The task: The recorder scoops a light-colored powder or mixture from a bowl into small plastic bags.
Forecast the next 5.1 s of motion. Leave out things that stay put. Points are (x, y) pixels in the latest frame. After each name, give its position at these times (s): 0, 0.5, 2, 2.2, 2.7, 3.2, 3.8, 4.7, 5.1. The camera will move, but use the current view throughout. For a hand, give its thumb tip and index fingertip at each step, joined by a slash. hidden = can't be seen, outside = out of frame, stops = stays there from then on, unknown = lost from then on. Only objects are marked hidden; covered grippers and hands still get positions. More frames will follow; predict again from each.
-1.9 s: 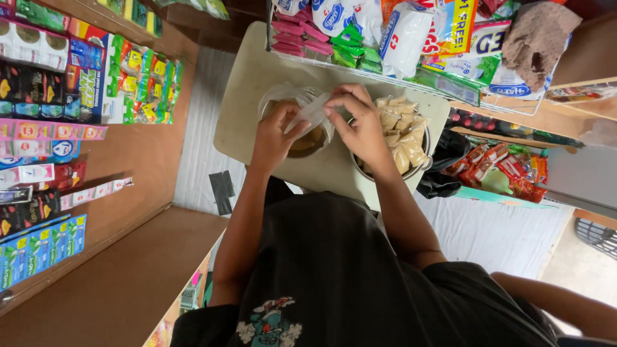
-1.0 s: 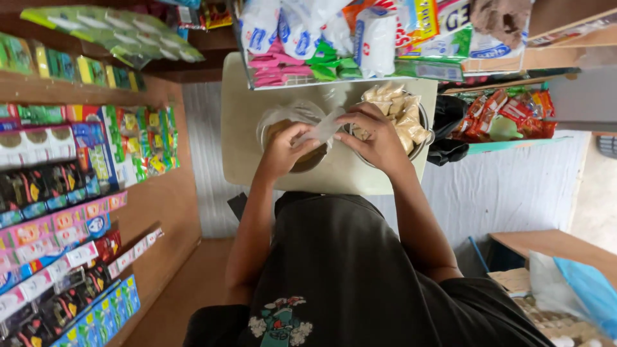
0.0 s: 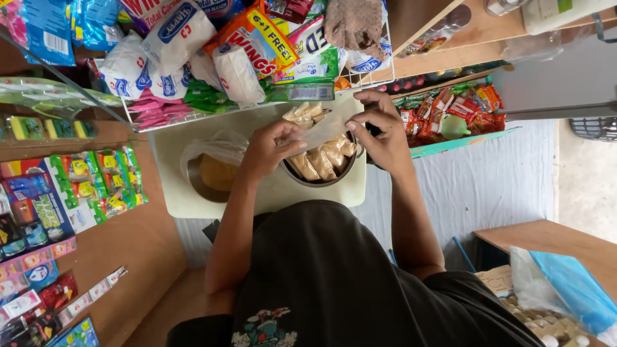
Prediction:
small clear plastic bag: (324, 130) (337, 137) (328, 125) (329, 129) (320, 136) (318, 127) (327, 148) (300, 164) (306, 157)
left hand: (304, 144)/(299, 133) (312, 153)/(310, 142) (332, 145)/(307, 111) (332, 141)/(321, 117) (319, 148)/(309, 127) (316, 148)/(298, 124) (334, 158)/(321, 144) (309, 177)/(299, 160) (294, 186)/(289, 162)
right hand: (347, 129)/(351, 123) (366, 131)/(373, 126) (355, 121)/(357, 108) (347, 132)/(347, 116) (337, 147)/(340, 137) (340, 131)/(346, 124) (345, 149)/(348, 139) (320, 170)/(318, 161) (335, 149)/(337, 142)

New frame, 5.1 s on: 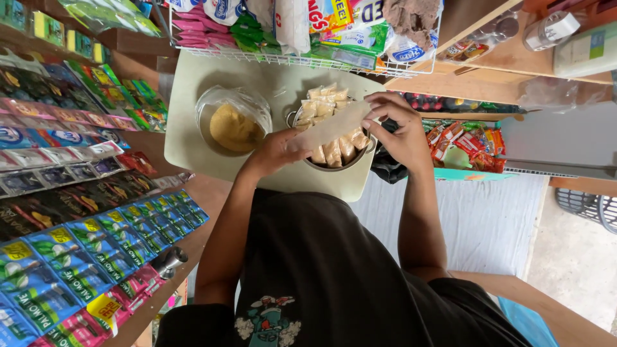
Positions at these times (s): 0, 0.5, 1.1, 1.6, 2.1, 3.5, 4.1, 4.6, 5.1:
small clear plastic bag: (331, 127) (291, 134) (190, 77) (178, 79) (175, 88) (220, 110) (224, 115) (209, 113) (211, 115)
metal spoon: hidden hidden (259, 134) (261, 131) (257, 122) (256, 100) (221, 112) (258, 106) (256, 117)
left hand: (309, 154)/(309, 132) (301, 152)/(295, 127) (208, 89)/(202, 76) (194, 89)/(186, 77) (188, 98)/(178, 95) (216, 113)/(208, 106) (226, 118)/(217, 107) (216, 112)/(206, 109) (217, 117)/(207, 111)
right hand: (363, 124)/(368, 119) (300, 137)/(305, 131) (257, 138)/(261, 134) (266, 138)/(276, 133) (263, 116)/(265, 110) (277, 92)/(272, 98) (223, 117)/(224, 112) (265, 104)/(267, 104) (256, 108)/(256, 113)

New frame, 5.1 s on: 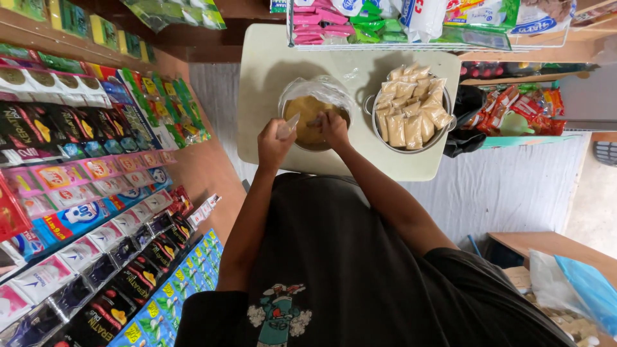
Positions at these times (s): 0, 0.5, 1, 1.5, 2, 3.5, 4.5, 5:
metal spoon: (319, 121) (340, 113) (333, 118) (322, 121) (324, 109) (328, 118) (312, 129) (325, 107)
right hand: (320, 113)/(318, 117) (363, 105)/(354, 107) (354, 105)/(346, 112) (336, 125)/(333, 123) (325, 112)/(321, 106) (347, 109)/(346, 112) (321, 129)/(323, 122) (347, 119)/(341, 110)

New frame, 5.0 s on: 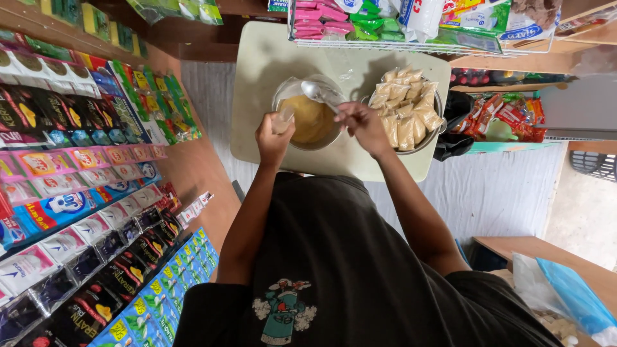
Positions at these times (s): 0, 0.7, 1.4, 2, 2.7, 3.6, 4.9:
metal spoon: (326, 101) (315, 124) (335, 107) (328, 115) (328, 103) (316, 116) (306, 118)
right hand: (347, 114)/(342, 106) (315, 125)/(310, 119) (355, 110)/(351, 107) (345, 110)/(343, 109) (351, 109)/(348, 106) (312, 118)/(308, 114) (308, 125)/(307, 117)

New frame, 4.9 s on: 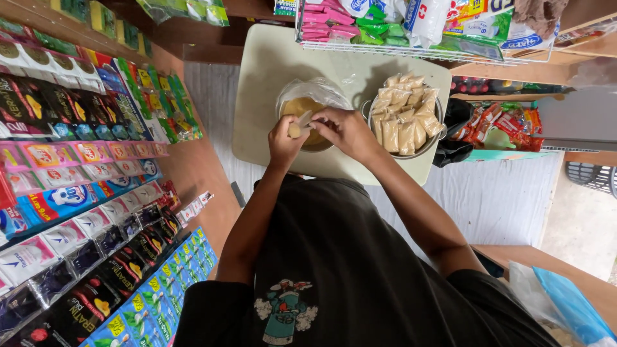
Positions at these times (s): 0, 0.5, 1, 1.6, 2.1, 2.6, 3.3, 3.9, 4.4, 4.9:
small clear plastic bag: (298, 126) (289, 123) (287, 124) (282, 131) (295, 130) (297, 129) (290, 127) (284, 130) (283, 133) (288, 133)
metal spoon: (314, 121) (337, 107) (327, 108) (322, 124) (338, 113) (318, 120) (322, 111) (325, 128) (316, 118) (333, 110)
left hand: (307, 129)/(296, 119) (299, 123)/(286, 116) (296, 122)/(284, 118) (292, 130)/(279, 124) (301, 129)/(290, 123) (304, 131)/(293, 122) (297, 128)/(285, 121) (293, 131)/(280, 124) (290, 135)/(278, 127) (296, 135)/(284, 126)
right hand: (316, 128)/(315, 120) (359, 110)/(360, 106) (331, 112)/(325, 106) (319, 127)/(315, 120) (359, 111)/(347, 107) (331, 123)/(320, 112) (342, 113)/(338, 107) (329, 120)/(330, 108) (318, 111)/(314, 117) (357, 97)/(349, 100)

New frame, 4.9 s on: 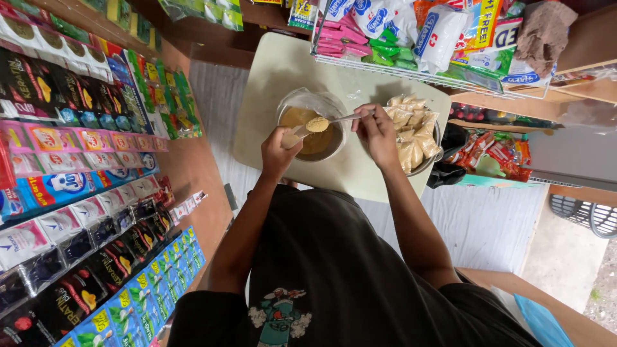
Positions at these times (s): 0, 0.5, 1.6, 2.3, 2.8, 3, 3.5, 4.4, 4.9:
small clear plastic bag: (293, 137) (297, 137) (276, 142) (292, 140) (291, 140) (286, 138) (278, 137) (292, 138) (289, 136)
metal spoon: (339, 120) (315, 134) (315, 118) (339, 123) (317, 133) (331, 117) (320, 119) (336, 122) (331, 124)
left hand: (300, 140)/(289, 129) (304, 140)/(293, 128) (285, 142)/(271, 135) (300, 142)/(289, 132) (299, 142)/(288, 128) (295, 140)/(286, 129) (288, 137)/(277, 130) (300, 140)/(291, 128) (298, 139)/(288, 128)
right hand: (364, 110)/(356, 112) (327, 138)/(324, 133) (319, 113)/(314, 116) (365, 111)/(356, 115) (336, 135)/(331, 132) (359, 116)/(351, 115) (325, 114)/(324, 114) (363, 111)/(354, 115) (355, 125)/(349, 124)

